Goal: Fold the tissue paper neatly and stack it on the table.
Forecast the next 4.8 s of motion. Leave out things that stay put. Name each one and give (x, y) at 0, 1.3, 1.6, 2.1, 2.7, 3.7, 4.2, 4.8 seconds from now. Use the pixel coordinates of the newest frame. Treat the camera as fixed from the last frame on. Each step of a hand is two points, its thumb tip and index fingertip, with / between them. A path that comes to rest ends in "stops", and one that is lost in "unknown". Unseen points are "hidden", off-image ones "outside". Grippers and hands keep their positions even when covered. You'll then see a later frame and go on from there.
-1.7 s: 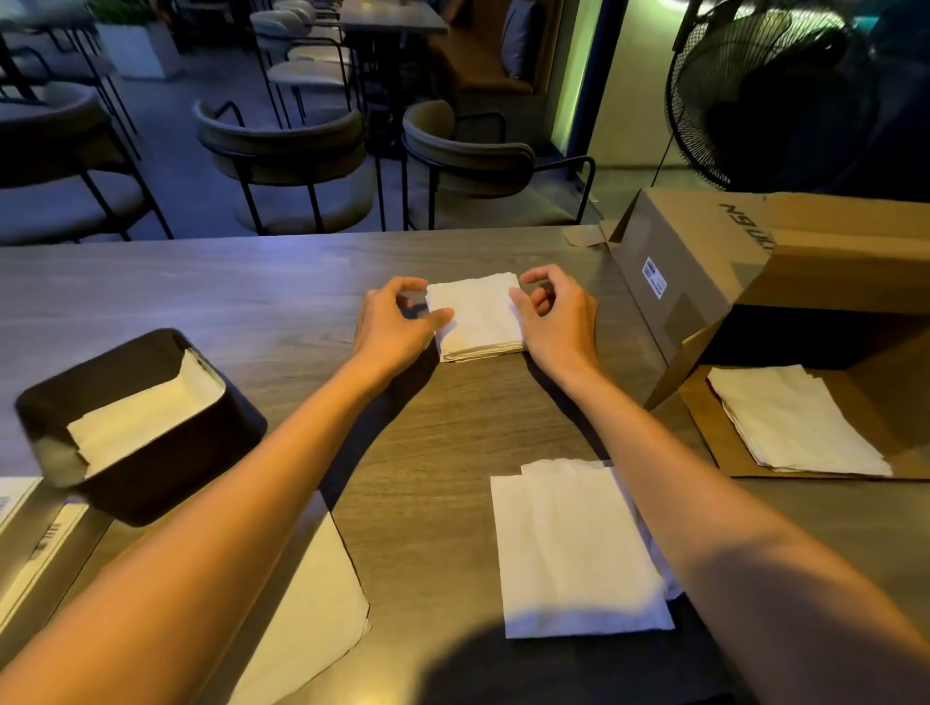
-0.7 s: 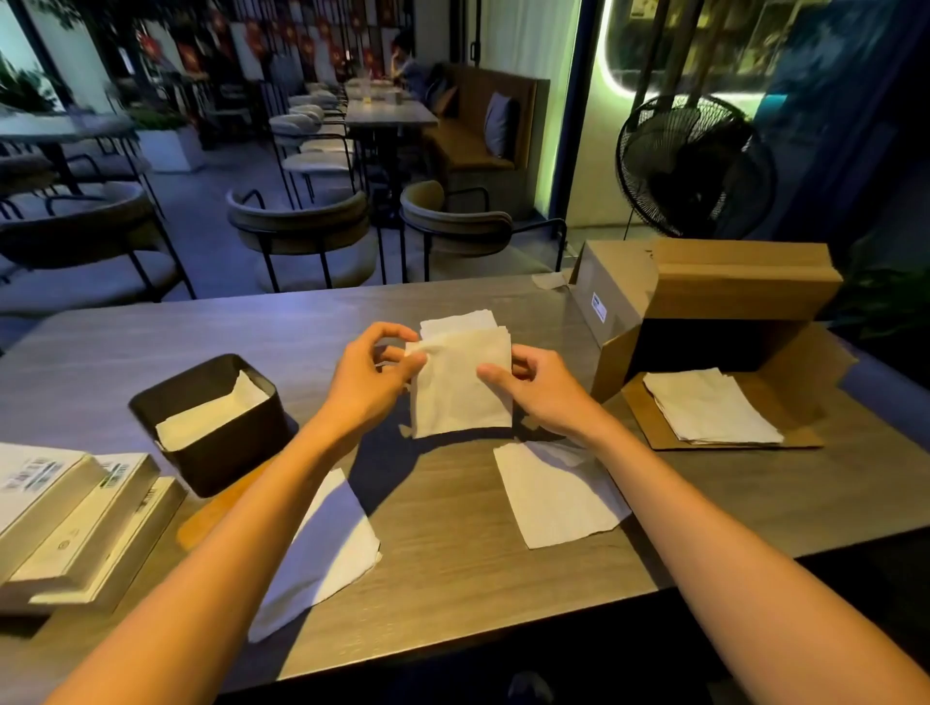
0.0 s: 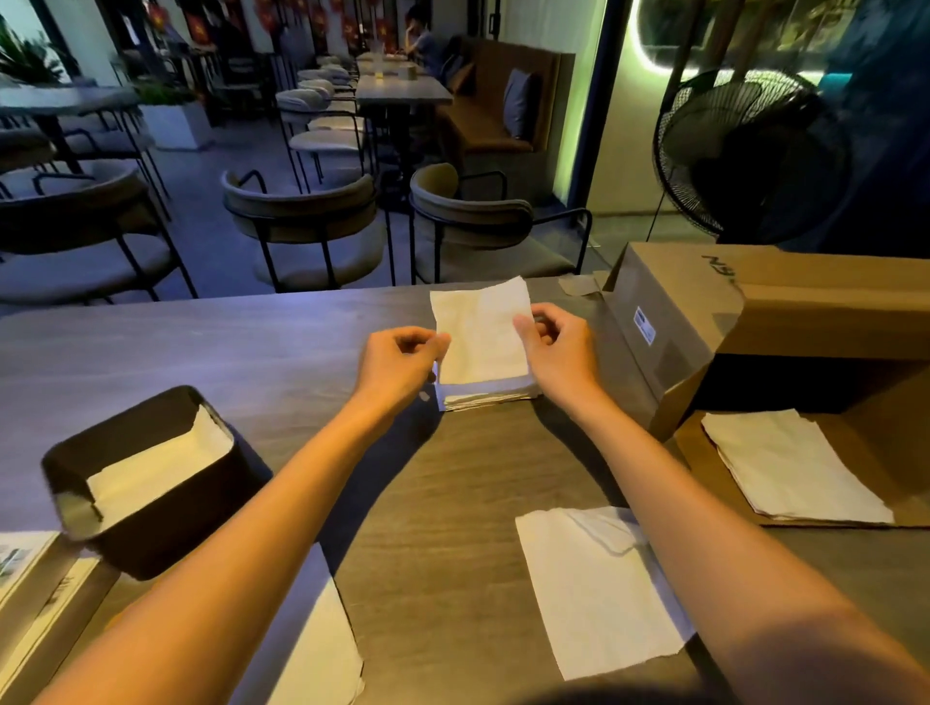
white tissue sheet: (482, 333) (478, 361) (478, 361) (478, 361) hidden hidden hidden hidden
white tissue sheet with creased corner: (599, 589) (599, 589) (608, 585) (519, 504) (473, 400) (477, 359) stops
stack of folded white tissues: (485, 394) (485, 394) (485, 394) (485, 394) (485, 394) (477, 373) stops
left hand: (444, 334)/(448, 342) (488, 414)/(472, 420) (561, 546)/(532, 520) (479, 476)/(471, 464) (440, 414)/(439, 391) (448, 355)/(425, 326) (464, 362)/(450, 348) (472, 371)/(457, 352)
right hand: (519, 316)/(514, 313) (510, 354)/(515, 334) (526, 424)/(526, 413) (546, 478)/(538, 467) (521, 392)/(529, 374) (519, 352)/(526, 335) (499, 351)/(498, 351) (488, 353)/(496, 339)

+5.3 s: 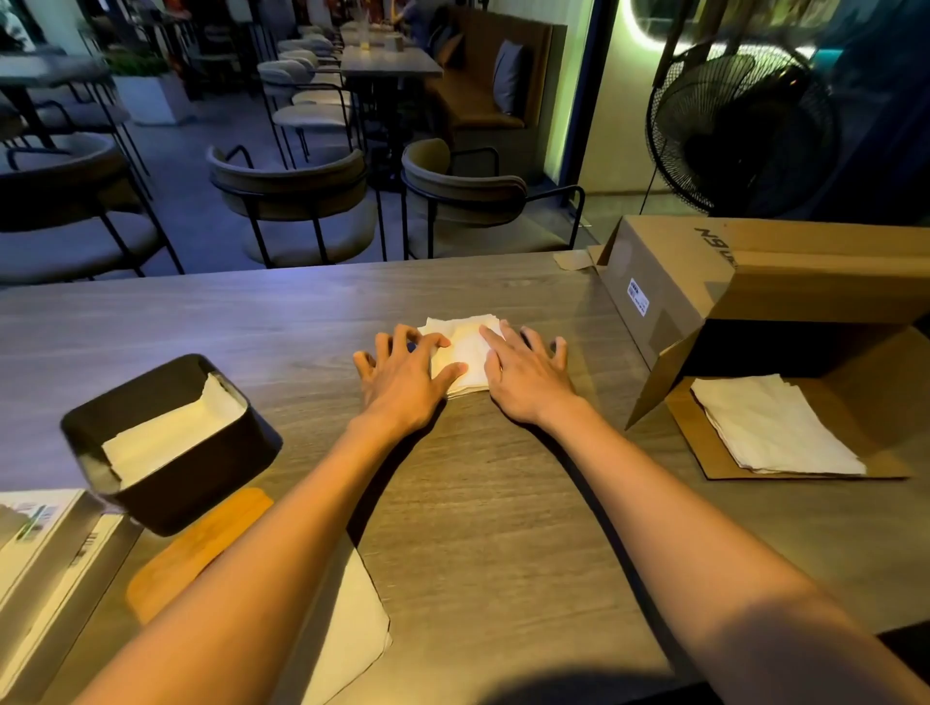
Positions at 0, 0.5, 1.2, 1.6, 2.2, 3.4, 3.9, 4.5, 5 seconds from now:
white tissue sheet: (344, 625) (344, 625) (291, 612) (324, 568) (451, 364) (459, 388) hidden hidden hidden
stack of folded white tissues: (464, 355) (464, 355) (464, 355) (464, 355) (464, 355) (460, 401) (459, 411) stops
left hand: (462, 360)/(444, 340) (406, 399)/(400, 363) (331, 493)/(322, 491) (344, 490)/(331, 492) (401, 357)/(404, 354) (420, 378)/(383, 326) (448, 358)/(437, 316) (457, 387)/(449, 349) (455, 399)/(441, 363)
right hand: (490, 351)/(484, 325) (473, 379)/(487, 341) (323, 531)/(339, 517) (339, 528)/(361, 513) (486, 348)/(481, 345) (500, 378)/(504, 356) (476, 355)/(475, 335) (474, 381)/(467, 343) (476, 397)/(466, 362)

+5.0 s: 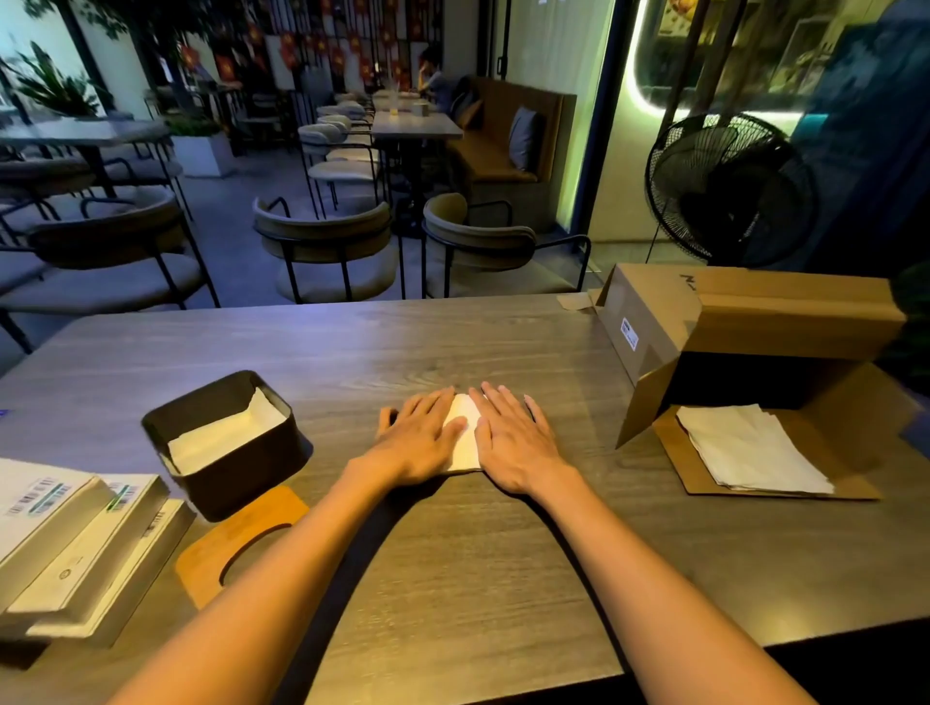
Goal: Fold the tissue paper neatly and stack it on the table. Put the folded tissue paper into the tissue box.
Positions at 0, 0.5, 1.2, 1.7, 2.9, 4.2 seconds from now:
stack of folded white tissues: (462, 432) (461, 430) (401, 377) (196, 368) (442, 392) (446, 397)
black tissue box: (224, 443) (224, 443) (224, 443) (224, 443) (453, 436) (452, 426)
left hand: (463, 416)/(452, 386) (472, 408)/(451, 387) (400, 360)/(382, 319) (204, 358)/(165, 320) (413, 365)/(407, 329) (411, 388)/(408, 347)
right hand: (482, 415)/(474, 385) (483, 419)/(474, 384) (449, 352)/(439, 370) (283, 338)/(299, 356) (483, 358)/(491, 359) (487, 380)/(488, 382)

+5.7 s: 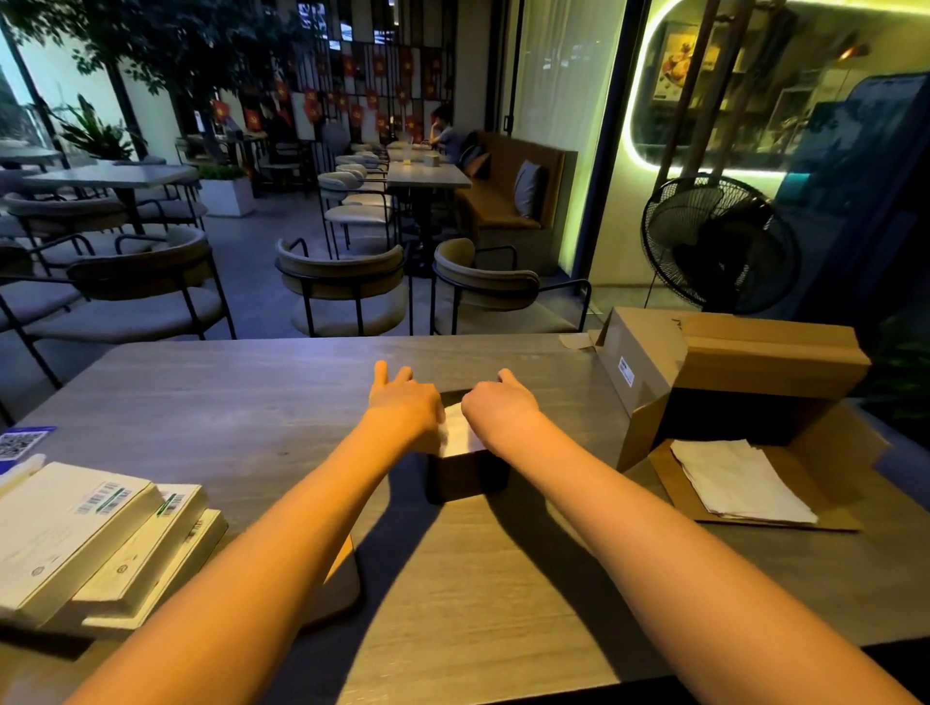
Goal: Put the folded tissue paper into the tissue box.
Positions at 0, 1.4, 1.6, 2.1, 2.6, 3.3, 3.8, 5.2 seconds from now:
loose pile of white tissues: (740, 481) (740, 481) (740, 481) (740, 481) (734, 479) (763, 459) (694, 411) (468, 404)
left hand: (440, 441)/(434, 423) (619, 424)/(610, 368) (708, 449)/(690, 384) (746, 511)/(726, 464) (739, 518)/(726, 477) (747, 461)/(708, 454) (672, 408)/(666, 405) (430, 399)/(434, 403)
right hand: (489, 427)/(482, 417) (601, 372)/(602, 376) (700, 390)/(693, 398) (787, 468)/(787, 466) (778, 479)/(790, 483) (808, 448)/(810, 450) (743, 417)/(740, 407) (511, 394)/(503, 393)

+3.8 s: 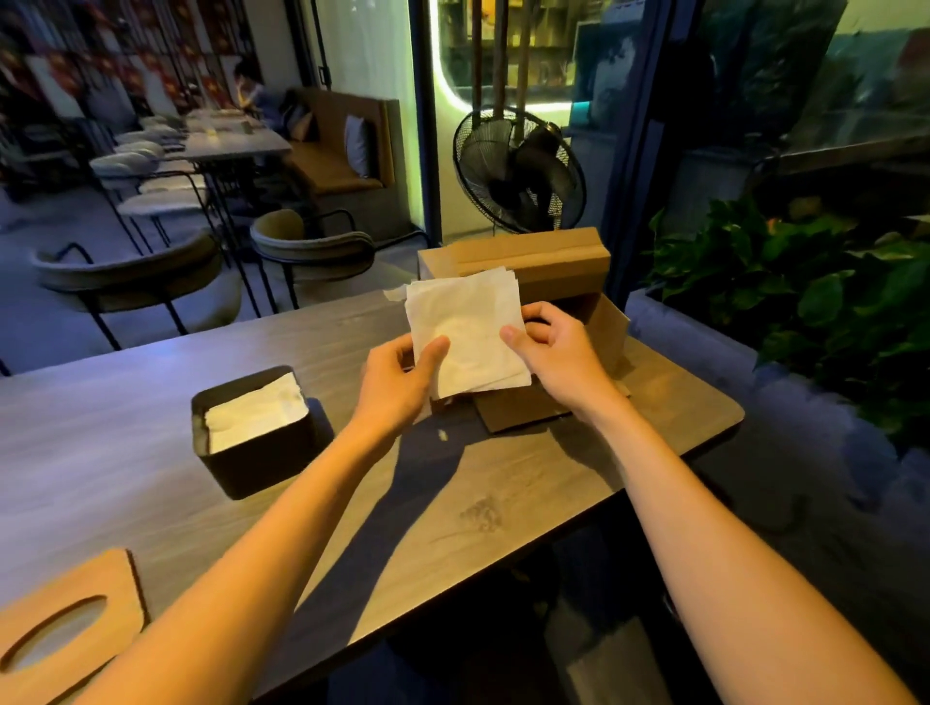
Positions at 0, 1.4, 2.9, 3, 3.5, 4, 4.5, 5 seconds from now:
loose pile of white tissues: (468, 333) (240, 386) (251, 400) (251, 399) (247, 417) (239, 407) (253, 409) (257, 408)
left hand: (441, 336)/(445, 334) (194, 392)/(202, 395) (242, 404)/(244, 367) (243, 402)/(246, 366) (248, 402)/(254, 380) (238, 433)/(228, 406) (235, 427)/(233, 400) (230, 418)/(250, 396)
right hand: (507, 327)/(508, 319) (295, 363)/(291, 364) (287, 377)/(285, 376) (288, 375)/(286, 378) (251, 389)/(231, 379) (283, 396)/(276, 386) (289, 402)/(273, 392) (291, 399)/(283, 394)

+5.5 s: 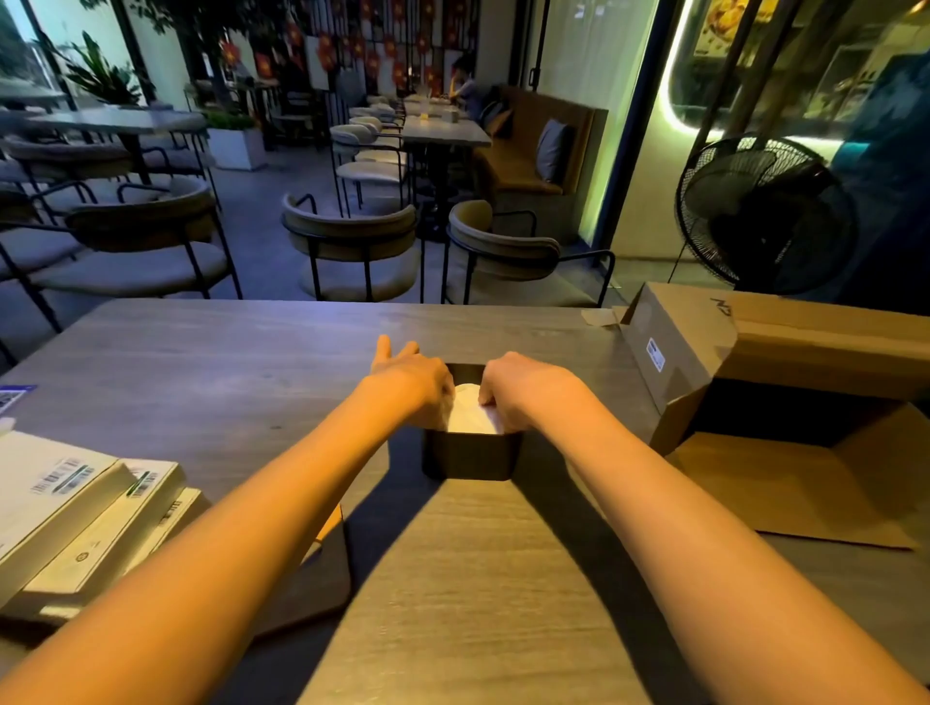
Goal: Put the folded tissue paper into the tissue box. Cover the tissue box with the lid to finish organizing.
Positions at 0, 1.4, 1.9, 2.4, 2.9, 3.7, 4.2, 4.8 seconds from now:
black tissue box: (472, 433) (472, 433) (472, 433) (472, 433) (472, 433) (472, 433) (472, 458) (471, 457)
wooden lid with oval slot: (315, 560) (283, 571) (347, 486) (470, 394) (472, 401) (474, 402) (468, 403) (464, 401)
left hand: (439, 412)/(450, 392) (295, 547)/(301, 494) (340, 453)/(352, 402) (470, 370)/(476, 342) (470, 372)/(469, 352) (449, 366)/(463, 358) (448, 352)/(464, 350) (449, 373)/(452, 349)
right hand: (498, 414)/(487, 400) (305, 519)/(331, 498) (362, 458)/(388, 420) (494, 372)/(511, 364) (501, 379)/(512, 376) (505, 375)/(508, 376) (506, 381)/(502, 358) (492, 389)/(499, 374)

